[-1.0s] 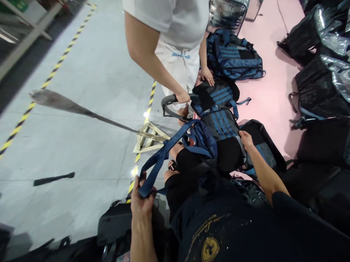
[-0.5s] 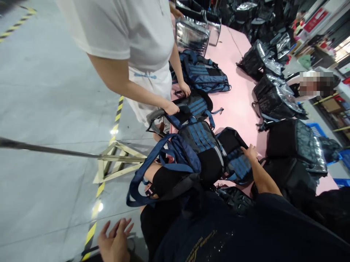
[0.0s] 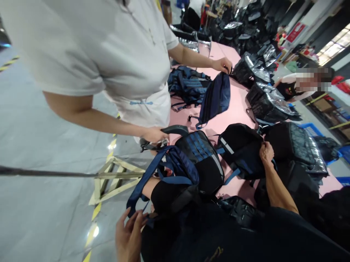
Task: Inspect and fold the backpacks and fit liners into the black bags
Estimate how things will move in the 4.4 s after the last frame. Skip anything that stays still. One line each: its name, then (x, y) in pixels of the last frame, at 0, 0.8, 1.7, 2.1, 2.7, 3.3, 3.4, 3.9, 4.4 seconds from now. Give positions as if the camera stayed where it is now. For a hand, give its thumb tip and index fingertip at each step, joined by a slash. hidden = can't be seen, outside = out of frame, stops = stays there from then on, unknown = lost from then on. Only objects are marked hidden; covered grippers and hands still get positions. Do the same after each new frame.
blue and black backpack panel with straps: (242, 151) (247, 163) (131, 220) (157, 200) (157, 204) (166, 201) (169, 202) (172, 209) (180, 190)
left hand: (144, 211)/(132, 208) (186, 212)/(205, 197) (167, 204)/(171, 191) (201, 210)/(206, 203) (197, 211)/(199, 201) (133, 206)/(144, 197) (136, 196)/(142, 192) (163, 197)/(153, 192) (169, 201)/(169, 200)
right hand: (263, 144)/(261, 144) (312, 144)/(299, 146) (197, 204)/(182, 174) (173, 207)/(165, 200) (166, 210)/(158, 190) (192, 189)/(187, 186) (195, 193)/(190, 190) (185, 203)/(177, 188) (175, 198)/(176, 203)

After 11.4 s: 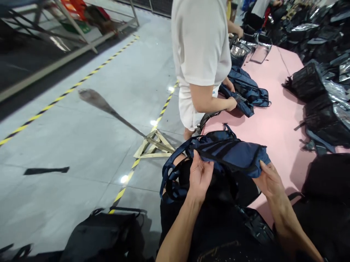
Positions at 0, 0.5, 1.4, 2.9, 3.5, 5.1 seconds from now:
blue and black backpack panel with straps: (231, 156) (239, 166) (258, 171) (229, 161) stops
left hand: (197, 148)/(202, 146) (250, 180)/(241, 169) (255, 194)/(256, 191) (229, 168)/(228, 166) (225, 167)/(224, 162) (224, 166)/(221, 160)
right hand: (258, 161)/(252, 160) (273, 157)/(265, 156) (265, 161)/(260, 164) (232, 170)/(231, 161) (227, 173)/(225, 163) unknown

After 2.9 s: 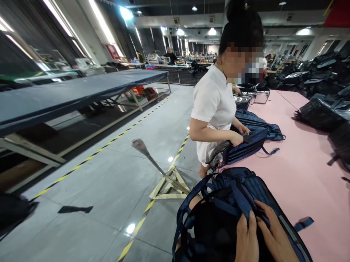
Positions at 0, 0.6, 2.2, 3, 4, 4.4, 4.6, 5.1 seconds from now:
blue and black backpack panel with straps: (252, 202) (247, 200) (249, 202) (248, 207) (249, 203) (240, 211) (237, 207) (236, 216)
left hand: (253, 212)/(253, 210) (248, 210)/(246, 204) (246, 207)/(242, 201) unknown
right hand: (259, 216)/(255, 203) (253, 220)/(249, 206) unknown

